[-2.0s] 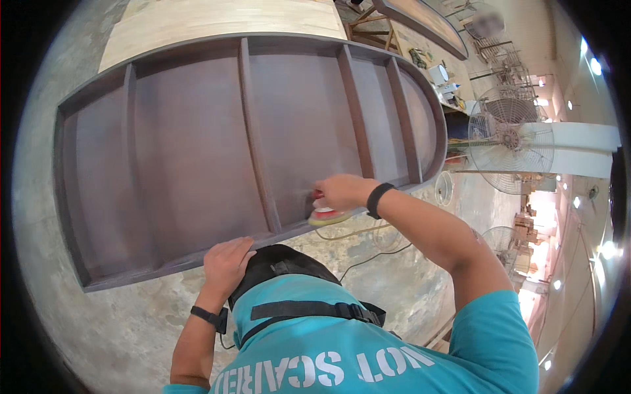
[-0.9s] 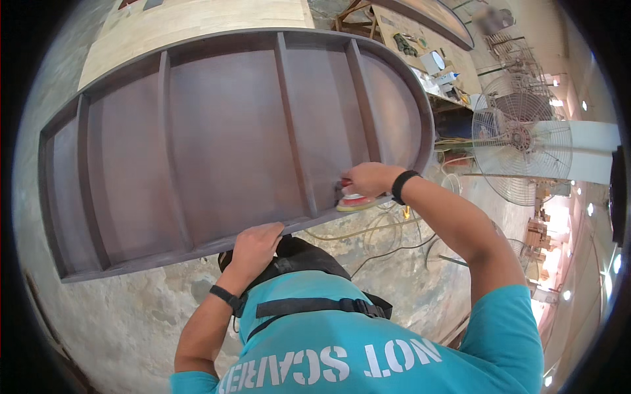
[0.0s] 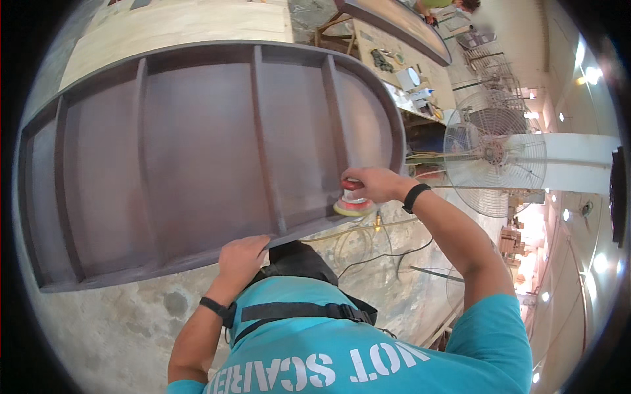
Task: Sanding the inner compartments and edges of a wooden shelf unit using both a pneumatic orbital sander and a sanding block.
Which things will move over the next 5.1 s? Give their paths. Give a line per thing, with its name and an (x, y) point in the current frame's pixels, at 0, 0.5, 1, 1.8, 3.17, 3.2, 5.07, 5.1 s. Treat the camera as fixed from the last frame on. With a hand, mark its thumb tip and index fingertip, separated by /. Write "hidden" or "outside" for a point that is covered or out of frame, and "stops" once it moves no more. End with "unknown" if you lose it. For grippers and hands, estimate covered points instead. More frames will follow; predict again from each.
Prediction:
red pneumatic orbital sander with air hose: (353, 198) (381, 192) (391, 182) (357, 70) (360, 196) (361, 197) (366, 197) (366, 197)
left hand: (268, 245)/(268, 234) (278, 242)/(274, 232) (275, 244)/(274, 235) (275, 249)/(272, 238) (138, 164)/(113, 152) (138, 164)/(113, 154) (145, 161)/(123, 149) (145, 161)/(123, 149)
right hand: (351, 192)/(349, 179) (378, 181)/(373, 176) (388, 174)/(381, 167) (351, 81)/(348, 74) (372, 173)/(363, 179) (370, 173)/(361, 180) (367, 172)/(364, 184) (367, 175)/(364, 187)

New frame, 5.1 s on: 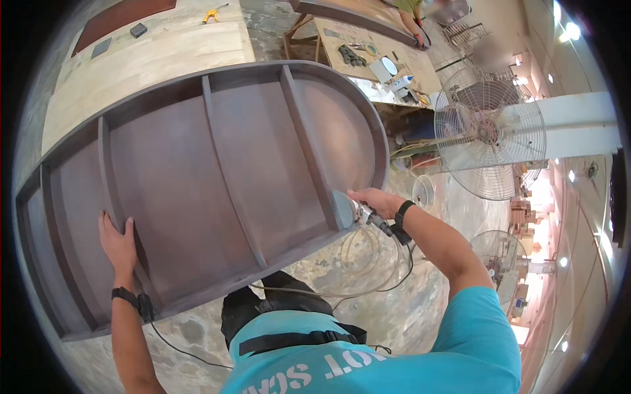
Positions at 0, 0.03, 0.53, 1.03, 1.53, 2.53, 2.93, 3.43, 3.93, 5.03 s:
red pneumatic orbital sander with air hose: (351, 210) (351, 210) (321, 178) (333, 206) (310, 135) (294, 185) (281, 235) (270, 205) (235, 95) (238, 187)
left hand: (127, 215)/(105, 207) (127, 215)/(105, 207) (130, 215)/(110, 206) (131, 213)/(112, 204) (130, 219)/(111, 208) (135, 220)/(116, 208) (137, 216)/(119, 202) (133, 219)/(118, 205) (133, 227)/(118, 210) (143, 239)/(122, 212)
right hand: (348, 184)/(347, 196) (348, 187)/(348, 200) (319, 171)/(314, 156) (322, 215)/(320, 204) (294, 147)/(293, 136) (294, 180)/(294, 165) (281, 210)/(281, 220) (266, 179)/(266, 193) (233, 72)/(230, 85) (228, 205)/(225, 195)

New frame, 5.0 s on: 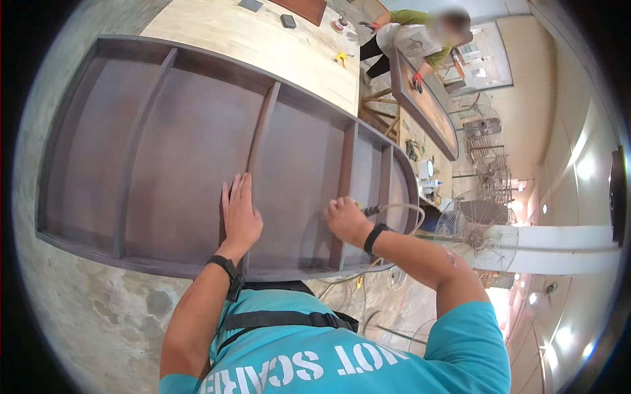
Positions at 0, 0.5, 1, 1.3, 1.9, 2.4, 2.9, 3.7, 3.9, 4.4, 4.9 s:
red pneumatic orbital sander with air hose: (351, 209) (357, 142) (351, 177) (347, 239) (351, 185) (295, 222) (269, 248) (283, 134) (274, 181) (258, 215) (266, 137)
left hand: (251, 203)/(249, 170) (250, 208)/(250, 171) (251, 206)/(249, 171) (254, 207)/(251, 170) (253, 207)/(248, 171) (146, 184)/(127, 154) (139, 178)/(128, 145) (136, 183)/(126, 149) (137, 182)/(126, 148) (138, 200)/(131, 158) (132, 211)/(126, 167)
right hand: (336, 216)/(336, 208) (338, 145)/(340, 138) (335, 181)/(337, 174) (329, 244)/(330, 236) (336, 191)/(338, 183) (306, 209)/(306, 207) (278, 223)/(270, 231) (294, 114)/(286, 120) (284, 162)/(277, 167) (236, 216)/(235, 205) (246, 145)/(250, 136)

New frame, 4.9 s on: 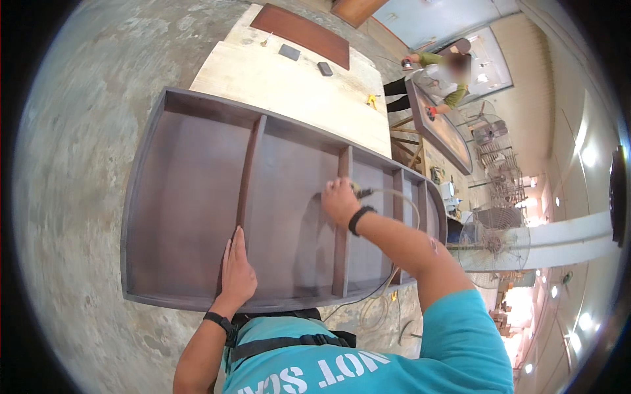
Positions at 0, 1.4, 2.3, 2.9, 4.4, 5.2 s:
red pneumatic orbital sander with air hose: (349, 190) (289, 272) (275, 145) (275, 223) (253, 227) (260, 186)
left hand: (246, 261)/(240, 225) (139, 227)/(125, 204) (134, 235)/(122, 214) (143, 234)/(136, 209) (150, 237)/(141, 205) (149, 235)/(140, 204)
right hand: (334, 198)/(334, 189) (291, 265)/(298, 252) (285, 128)/(278, 134) (277, 210)/(288, 201) (237, 237)/(239, 229) (242, 197)/(245, 187)

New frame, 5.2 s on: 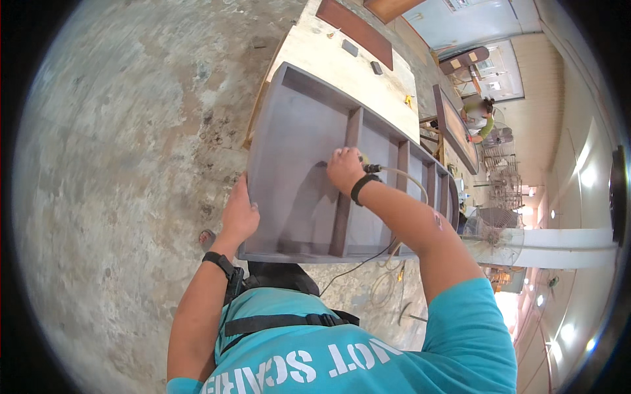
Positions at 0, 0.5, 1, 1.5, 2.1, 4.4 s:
red pneumatic orbital sander with air hose: (356, 163) (281, 201) (282, 97) (329, 131) (302, 115) (305, 187)
left hand: (252, 199)/(243, 168) (259, 184)/(247, 172) (252, 188)/(234, 181) (253, 184)/(241, 167) (235, 92)/(229, 81) (309, 196)/(314, 160)
right hand: (341, 170)/(340, 162) (283, 204)/(290, 184) (289, 89)/(295, 84) (326, 122)/(337, 107) (269, 156)/(286, 158) (399, 232)/(392, 243)

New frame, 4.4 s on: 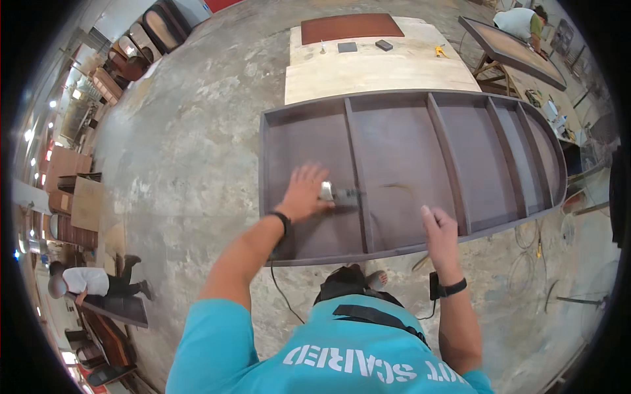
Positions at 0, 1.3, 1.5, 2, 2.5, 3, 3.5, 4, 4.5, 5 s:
red pneumatic orbital sander with air hose: (323, 192) (382, 192) (378, 133) (411, 111) (370, 138) (385, 180) (404, 131) (439, 168) (399, 176) (436, 213)
left hand: (331, 199)/(322, 166) (374, 217)/(363, 195) (381, 217)/(367, 198) (375, 220)/(361, 201) (374, 219)/(361, 201) (379, 177)/(365, 156) (413, 127)/(408, 111) (446, 171)/(439, 159) (406, 169)/(400, 161) (442, 220)/(431, 196)
right hand: (426, 205)/(424, 222) (380, 197)/(382, 179) (374, 127)/(376, 117) (405, 103)/(415, 96) (370, 135)/(374, 127) (386, 183)/(392, 161) (394, 233)/(402, 208) (410, 259)/(404, 245) (452, 253)/(445, 251) (509, 175)/(505, 184)

